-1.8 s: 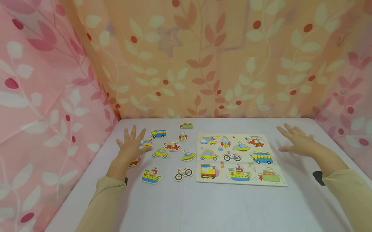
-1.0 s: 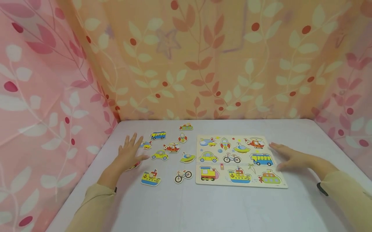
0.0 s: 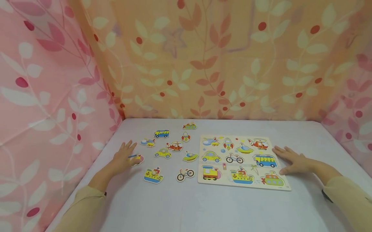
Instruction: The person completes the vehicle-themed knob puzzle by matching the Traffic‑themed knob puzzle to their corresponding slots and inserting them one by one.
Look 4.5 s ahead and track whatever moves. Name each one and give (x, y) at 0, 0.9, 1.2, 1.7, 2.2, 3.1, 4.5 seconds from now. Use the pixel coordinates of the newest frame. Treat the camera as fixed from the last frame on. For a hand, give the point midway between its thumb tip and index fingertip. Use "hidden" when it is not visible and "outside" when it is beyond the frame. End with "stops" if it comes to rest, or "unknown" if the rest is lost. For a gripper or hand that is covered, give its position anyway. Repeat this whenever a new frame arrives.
blue and yellow airplane puzzle piece: (148, 142) (148, 142) (148, 142) (149, 143) (149, 143) (150, 143) (161, 141)
left hand: (137, 153) (141, 142) (143, 139) (146, 140) (147, 141) (146, 141) (156, 142)

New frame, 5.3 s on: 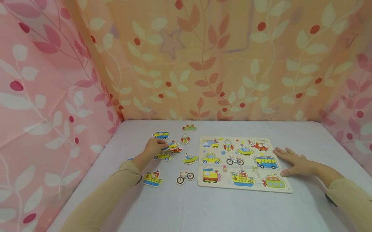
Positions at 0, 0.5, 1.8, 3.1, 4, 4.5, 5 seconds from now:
blue and yellow airplane puzzle piece: (170, 146) (177, 147) (196, 145) (210, 144) stops
left hand: (167, 145) (174, 145) (193, 145) (205, 143) (210, 144) stops

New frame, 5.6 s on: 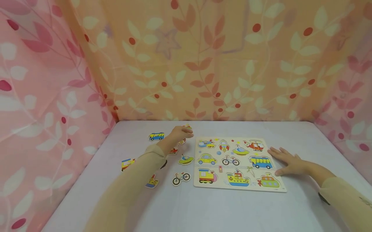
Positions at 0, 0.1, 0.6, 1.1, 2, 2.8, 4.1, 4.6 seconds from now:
rocket puzzle piece with red fins: (182, 141) (182, 141) (182, 141) (182, 141) (181, 139) (181, 139) (189, 142) (195, 144)
left hand: (192, 134) (189, 134) (178, 135) (179, 138) (181, 137) (182, 139) (189, 141) (195, 143)

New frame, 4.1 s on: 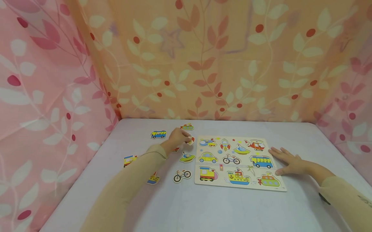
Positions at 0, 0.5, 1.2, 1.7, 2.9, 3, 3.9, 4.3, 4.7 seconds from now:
rocket puzzle piece with red fins: (190, 140) (197, 142) (208, 143) (215, 146) (225, 146) stops
left hand: (190, 140) (197, 142) (207, 143) (216, 146) (226, 146) (226, 146) (215, 138) (202, 139) (195, 142)

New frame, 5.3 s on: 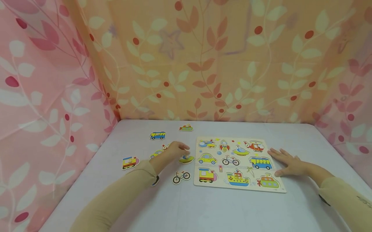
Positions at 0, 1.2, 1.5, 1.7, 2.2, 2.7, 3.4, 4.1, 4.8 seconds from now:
yellow flying saucer puzzle piece: (186, 159) (187, 158) (187, 158) (187, 158) (196, 156) (208, 156) (222, 157) (234, 157) (241, 154)
left hand: (189, 152) (187, 159) (187, 160) (187, 159) (196, 156) (208, 156) (223, 158) (234, 158) (241, 156)

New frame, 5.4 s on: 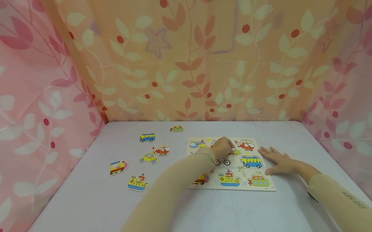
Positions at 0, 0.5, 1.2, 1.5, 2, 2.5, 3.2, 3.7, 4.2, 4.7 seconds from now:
left hand: (235, 152) (233, 152) (225, 147) (214, 146) (196, 142) (181, 144) (164, 143) (161, 145) (159, 147) (161, 149)

